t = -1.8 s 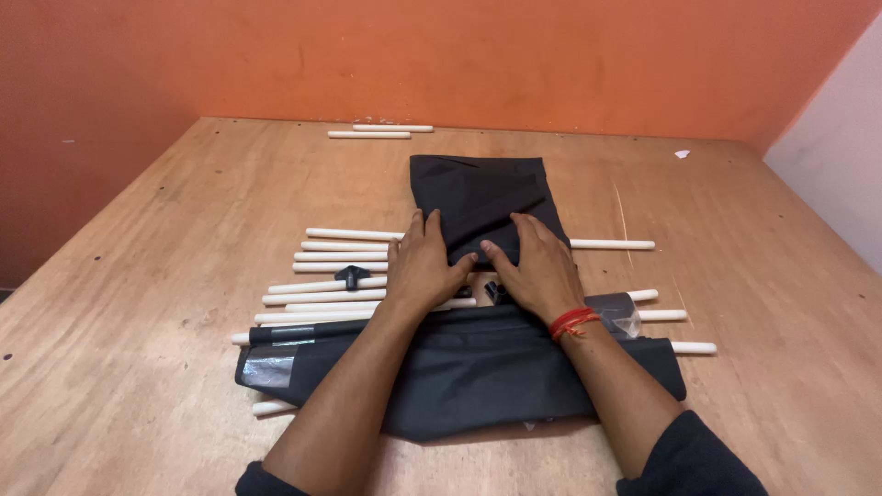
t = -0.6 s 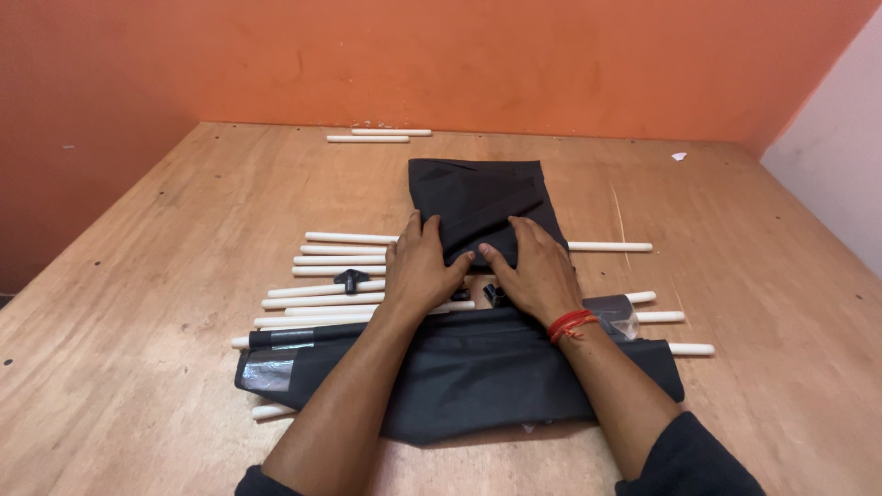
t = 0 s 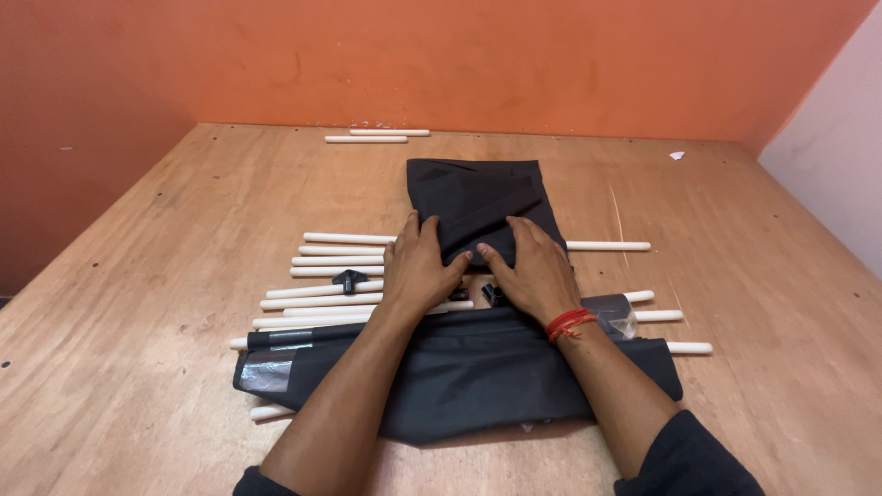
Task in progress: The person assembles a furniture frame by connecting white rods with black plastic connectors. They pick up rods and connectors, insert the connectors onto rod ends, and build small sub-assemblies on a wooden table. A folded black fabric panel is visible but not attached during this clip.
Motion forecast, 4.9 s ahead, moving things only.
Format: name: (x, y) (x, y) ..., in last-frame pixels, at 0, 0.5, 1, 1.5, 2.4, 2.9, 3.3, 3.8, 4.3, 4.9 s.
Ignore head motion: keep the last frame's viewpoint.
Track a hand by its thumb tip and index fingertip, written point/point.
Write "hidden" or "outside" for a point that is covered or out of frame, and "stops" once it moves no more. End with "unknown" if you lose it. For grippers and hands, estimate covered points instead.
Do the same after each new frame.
black fabric panel with side rods: (459, 372) (459, 372) (459, 372) (459, 372) (459, 372) (459, 372) (459, 372) (464, 371) (470, 277) (482, 137)
right hand: (482, 247)/(514, 218) (482, 250)/(515, 217) (484, 246)/(516, 218) (486, 248)/(518, 218) (486, 250)/(518, 220) (486, 248)/(512, 214) (522, 300)/(534, 276) (509, 330)/(509, 303) (524, 248)/(532, 238) (613, 148)/(614, 147)

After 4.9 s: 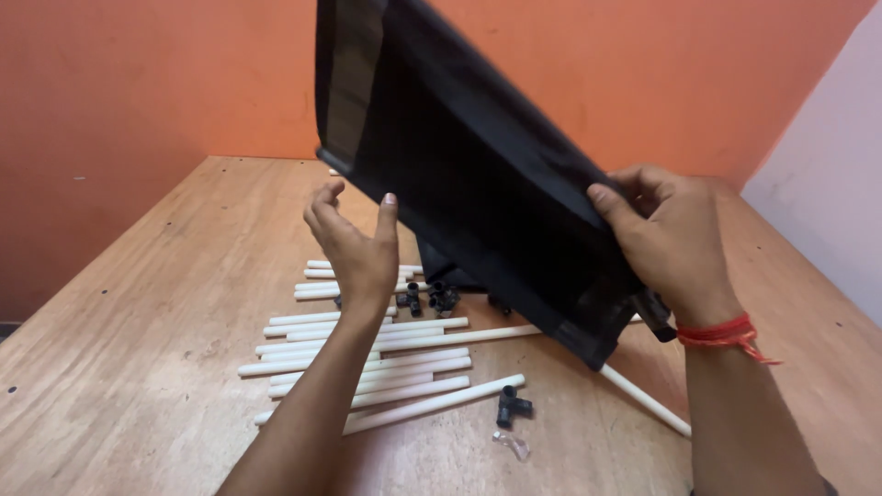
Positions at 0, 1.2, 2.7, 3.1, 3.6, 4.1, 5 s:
black fabric panel with side rods: (475, 179) (551, 123) (528, 169) (522, 110) (525, 113) (508, 137) (489, 140)
left hand: (394, 197)/(341, 182) (510, 249)/(492, 229) (437, 202)/(444, 227) (399, 163)/(423, 168) (404, 172)/(422, 161) (398, 204)/(405, 207) (370, 210)/(386, 214)
right hand: (595, 187)/(597, 186) (672, 145)/(649, 127) (621, 202)/(623, 193) (632, 165)/(637, 145) (609, 180)/(619, 158) (580, 210)/(587, 184) (575, 219)/(580, 197)

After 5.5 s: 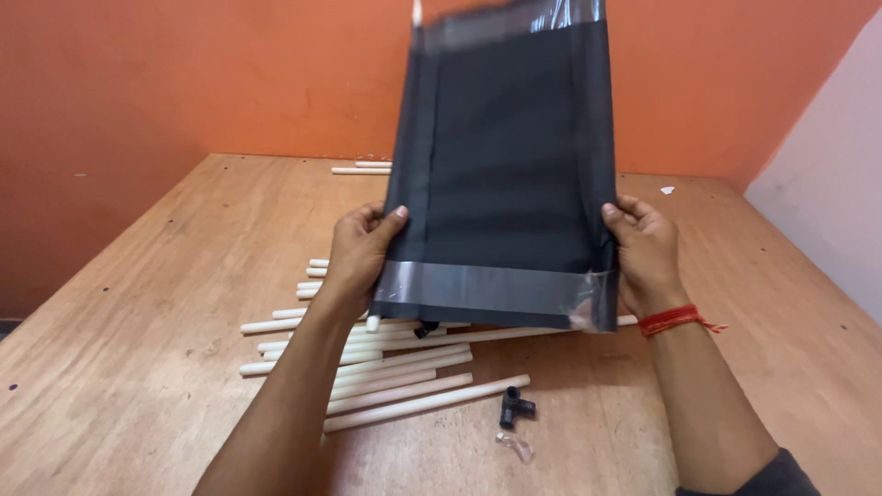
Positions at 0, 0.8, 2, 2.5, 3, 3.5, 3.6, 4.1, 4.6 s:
black fabric panel with side rods: (503, 172) (600, 250) (580, 279) stops
short white rod: hidden hidden (369, 382) (372, 361) (341, 371) (334, 347) (335, 350) (348, 378) (340, 363)
white rod: (430, 401) (430, 401) (382, 406) (386, 378) (396, 386) (391, 389) (379, 392) (390, 404) (408, 382)
left hand: (403, 211)/(406, 211) (514, 298)/(517, 278) (387, 423)/(375, 365) (387, 391)/(385, 366) (387, 375)/(389, 351) (356, 347)/(360, 325) (357, 351)/(358, 330) (392, 386)/(390, 368) (376, 370)/(380, 352)
right hand: (607, 205)/(603, 196) (699, 253)/(705, 243) (442, 404)/(448, 356) (460, 376)/(466, 357) (471, 365)/(478, 340) (465, 380)/(483, 352) (454, 381)/(464, 360) (440, 404)/(445, 362) (456, 382)/(456, 363)

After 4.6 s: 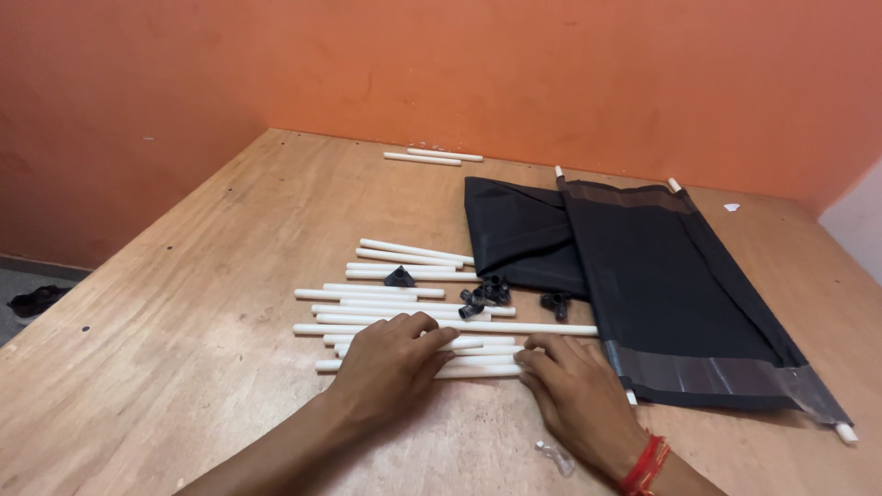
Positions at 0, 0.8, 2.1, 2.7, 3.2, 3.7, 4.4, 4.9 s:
black three-way connector: hidden hidden (543, 350) (552, 280) (510, 263) (499, 277) (496, 278) (503, 278)
short white rod: (413, 344) (426, 334) (461, 345) (475, 344) stops
white rod: (482, 372) (511, 367) stops
left hand: (448, 356)/(452, 339) (441, 342)/(452, 315) (467, 356)/(481, 347) (475, 370)/(481, 361) (471, 370)/(478, 364) (470, 363)/(479, 351) stops
right hand: (522, 379)/(524, 360) (530, 376)/(545, 353) (528, 365)/(537, 317) (574, 284)/(550, 254) (509, 286)/(503, 242) (501, 298)/(480, 263) (497, 299)/(481, 263) (491, 304)/(494, 265)

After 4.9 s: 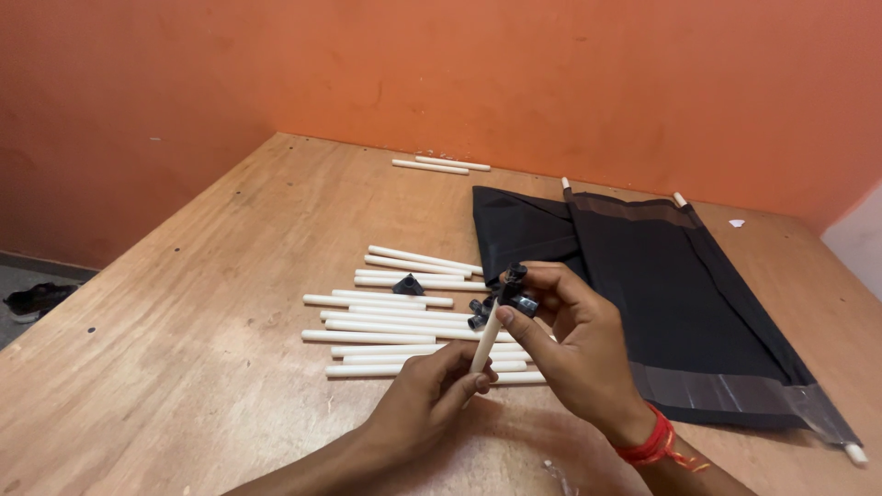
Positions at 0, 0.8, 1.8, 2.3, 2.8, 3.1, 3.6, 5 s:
black three-way connector: (517, 288) (514, 286) (513, 291) (513, 296) (511, 305) (513, 311) (599, 271) (537, 290)
short white rod: (482, 353) (482, 352) (483, 357) (484, 359) (480, 366) (481, 367) (524, 339) (515, 354)
left hand: (480, 377)/(487, 365) (481, 378)/(486, 365) (484, 382)/(484, 367) (486, 385)/(483, 372) (484, 386)/(482, 375) (479, 386)/(485, 380) (477, 371)/(480, 347) (491, 388)/(499, 367)
right hand: (504, 314)/(507, 275) (526, 298)/(503, 281) (511, 310)/(504, 280) (512, 315)/(502, 291) (509, 329)/(499, 301) (514, 333)/(499, 306) (594, 295)/(589, 261) (536, 308)/(538, 304)

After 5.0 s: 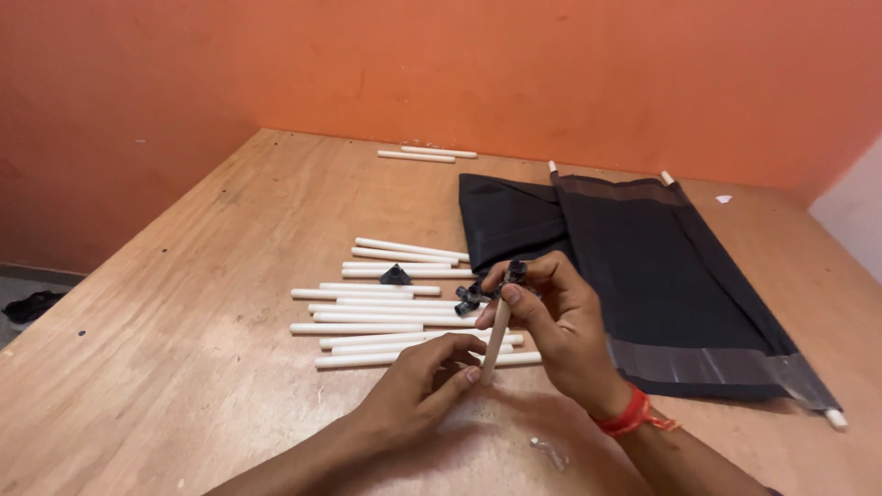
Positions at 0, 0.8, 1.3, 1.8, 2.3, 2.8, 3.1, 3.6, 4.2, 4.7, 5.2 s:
black three-way connector: (514, 274) (508, 256) (478, 257) (470, 268) (494, 232) (435, 219) (384, 220) (377, 224) (346, 214) (347, 216) (353, 217)
short white rod: (496, 338) (507, 313) (501, 313) (492, 323) (506, 301) (445, 302) (371, 302) (364, 305) (338, 296) stops
white rod: (514, 360) (514, 360) (514, 360) (514, 360) (514, 360) (514, 360) (514, 360) (514, 360) (508, 388) (519, 390) (519, 390)
white rod: (389, 358) (389, 358) (389, 358) (389, 358) (389, 358) (389, 358) (389, 358) (389, 358) (424, 380) stops
left hand: (474, 372)/(483, 351) (495, 210)/(528, 230) (457, 222)/(480, 240) (454, 235)/(469, 258) (493, 265)/(515, 264) (436, 253)/(455, 262) (372, 246)/(394, 259) (365, 250)/(386, 258) (337, 242)/(358, 248) (340, 243)/(359, 248) (349, 244)/(366, 250)
right hand: (514, 291)/(515, 288) (500, 318)/(482, 321) (499, 310)/(488, 311) (496, 319)/(476, 336) (506, 306)/(491, 289) (490, 325)/(489, 309) (498, 342)/(511, 326) (496, 359)/(502, 328) (526, 354)/(518, 334) (562, 308)/(566, 295) (612, 302)/(600, 282)

